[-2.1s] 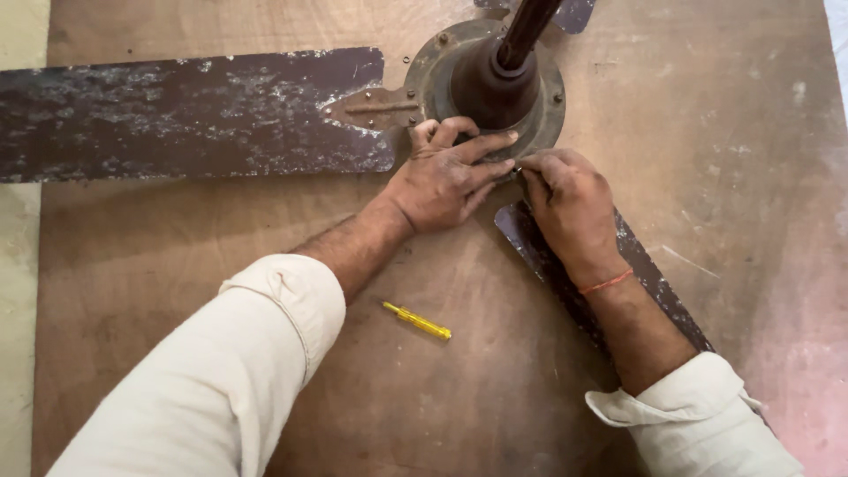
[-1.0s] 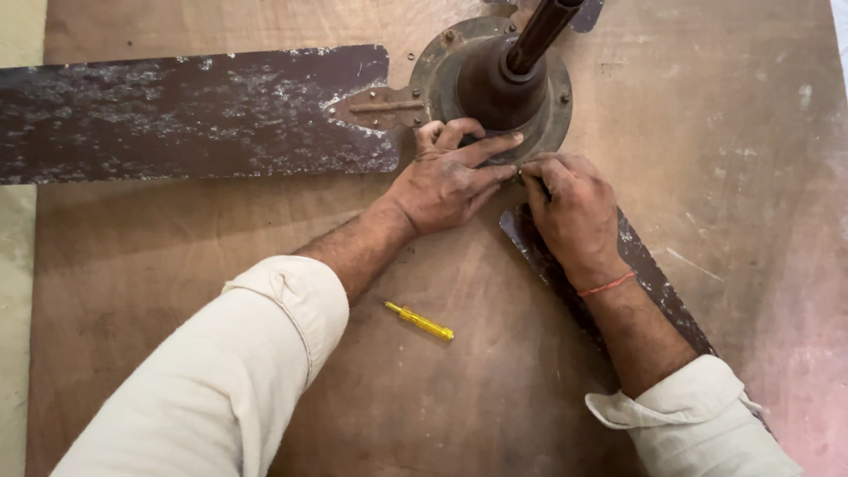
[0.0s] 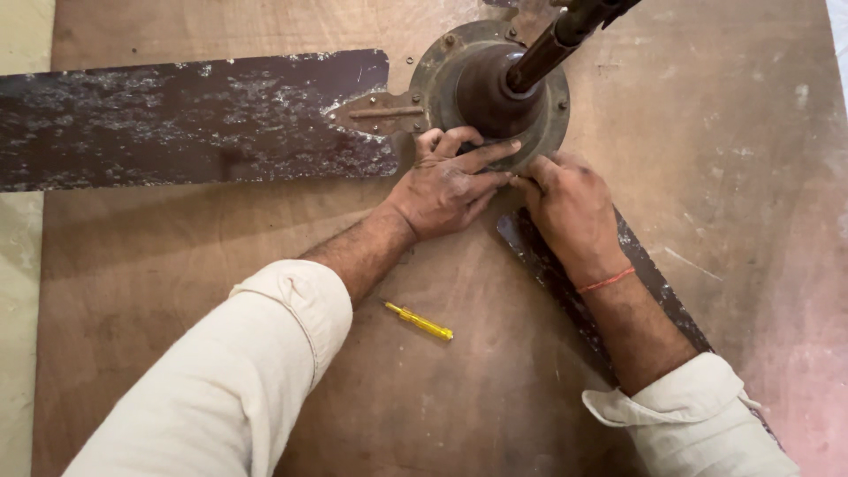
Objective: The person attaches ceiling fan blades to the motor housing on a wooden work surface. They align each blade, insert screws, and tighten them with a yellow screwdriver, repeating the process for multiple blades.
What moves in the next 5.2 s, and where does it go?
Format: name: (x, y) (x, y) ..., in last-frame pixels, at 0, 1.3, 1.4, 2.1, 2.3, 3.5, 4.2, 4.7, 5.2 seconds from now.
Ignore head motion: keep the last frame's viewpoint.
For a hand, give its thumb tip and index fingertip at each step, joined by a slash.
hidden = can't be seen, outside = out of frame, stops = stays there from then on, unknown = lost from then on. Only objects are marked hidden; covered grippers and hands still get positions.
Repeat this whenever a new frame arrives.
right hand: (517, 181)/(519, 166) (523, 180)/(536, 173) (524, 178)/(537, 177) (521, 176)/(534, 177) (520, 179)/(534, 177) (529, 179)/(534, 172) (515, 182)/(520, 172) stops

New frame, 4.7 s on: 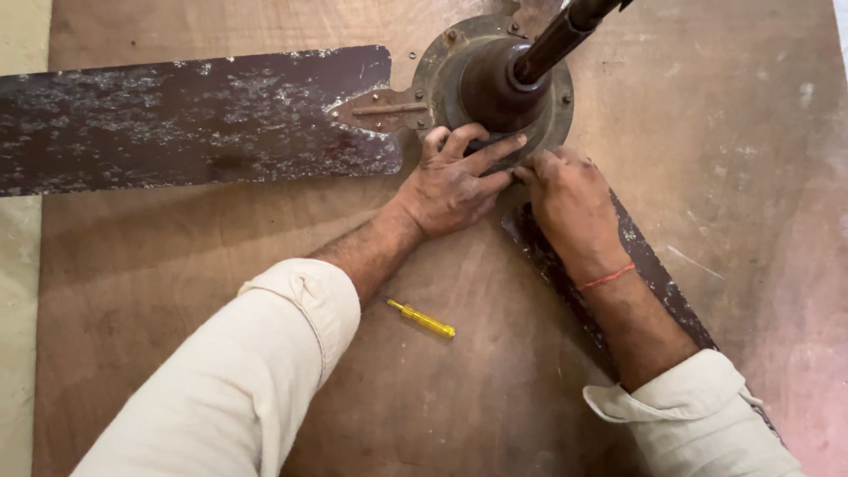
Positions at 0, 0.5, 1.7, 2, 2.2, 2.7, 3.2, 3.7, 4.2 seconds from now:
yellow screwdriver: (424, 318) (424, 318) (424, 318) (424, 318) (424, 318) (424, 318) (424, 318) (454, 308) (589, 156)
right hand: (522, 170)/(531, 167) (516, 166)/(531, 162) (526, 176)/(520, 161) (514, 177)/(527, 166) (546, 161)/(550, 144) (535, 160)/(548, 150) (493, 254)/(511, 242) (486, 319)/(488, 312) (588, 171)/(593, 151)

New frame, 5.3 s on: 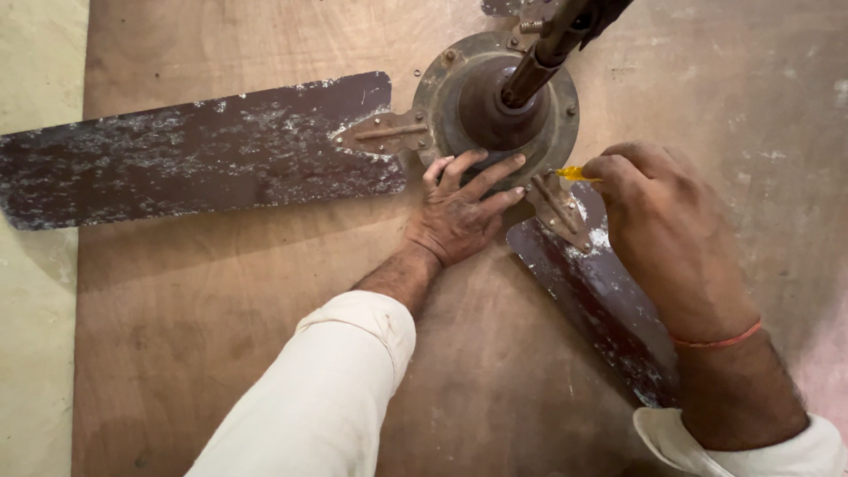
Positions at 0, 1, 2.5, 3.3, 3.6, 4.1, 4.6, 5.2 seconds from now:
yellow screwdriver: (578, 174) (582, 176) (583, 175) (578, 175) (580, 175) (565, 187) (563, 187) (556, 188)
right hand: (605, 178)/(589, 168) (579, 177)/(602, 160) (586, 190)/(594, 165) (580, 181)/(605, 171) (580, 182)/(605, 167) (572, 195)/(572, 176) (572, 193)/(567, 177) (544, 192)/(568, 176)

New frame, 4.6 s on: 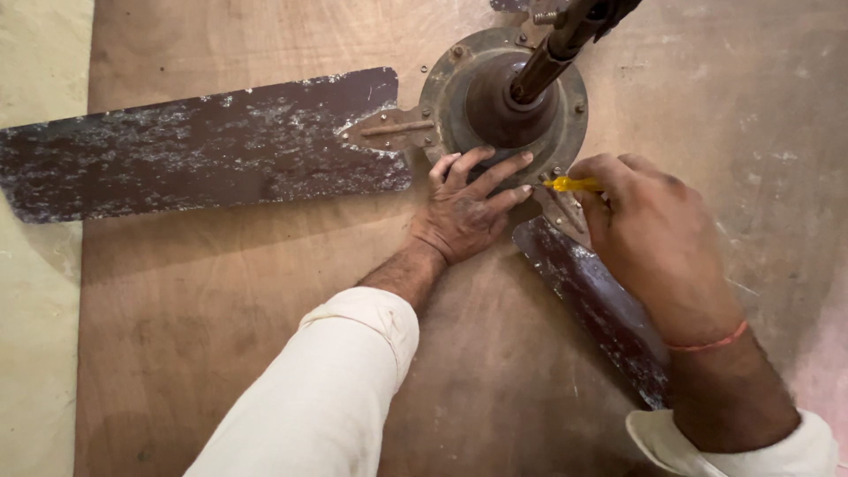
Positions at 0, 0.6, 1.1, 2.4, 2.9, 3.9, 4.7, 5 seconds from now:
right hand: (583, 191)/(578, 175) (554, 189)/(579, 173) (558, 189)/(583, 178) (558, 193)/(584, 176) (562, 179)/(598, 184) (559, 191)/(581, 169) (565, 188)/(595, 184) (563, 195)/(591, 178)

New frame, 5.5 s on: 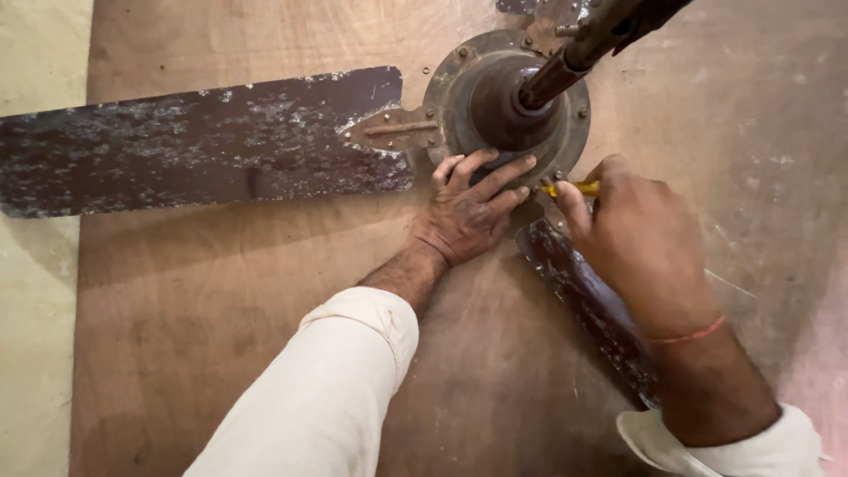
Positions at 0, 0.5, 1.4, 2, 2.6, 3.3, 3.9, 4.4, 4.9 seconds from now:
yellow screwdriver: (572, 189) (605, 168) (598, 169) (598, 167) (601, 175) (599, 176) (594, 176) (587, 177) (597, 175)
right hand: (566, 190)/(600, 190) (609, 181)/(613, 157) (614, 175)/(604, 153) (615, 175)/(605, 154) (588, 177)/(618, 160) (593, 184)/(622, 163) (596, 181)/(617, 171) (594, 176)/(619, 169) (593, 182)/(620, 160)

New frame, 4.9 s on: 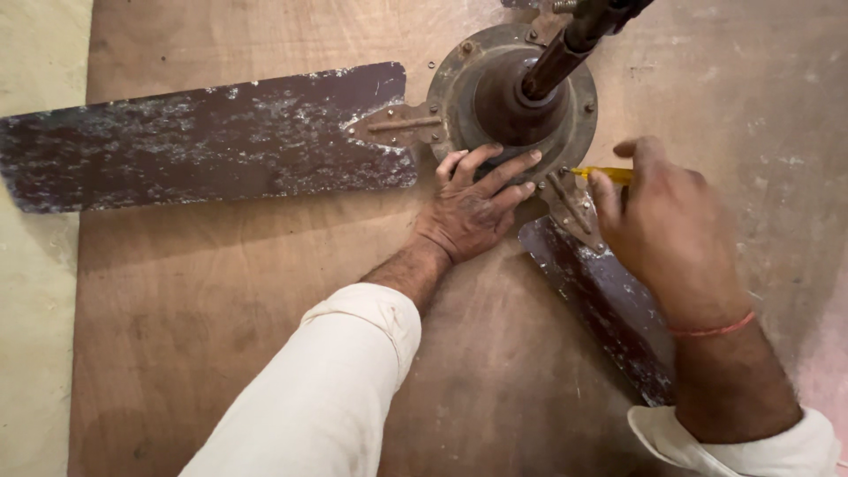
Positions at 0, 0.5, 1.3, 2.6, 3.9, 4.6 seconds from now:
yellow screwdriver: (604, 174) (605, 174) (603, 173) (570, 188) stops
right hand: (601, 181)/(628, 159) (608, 184)/(626, 157) (606, 176)/(622, 171) (569, 187)/(597, 179) (581, 198)/(597, 183) (577, 195)/(593, 177)

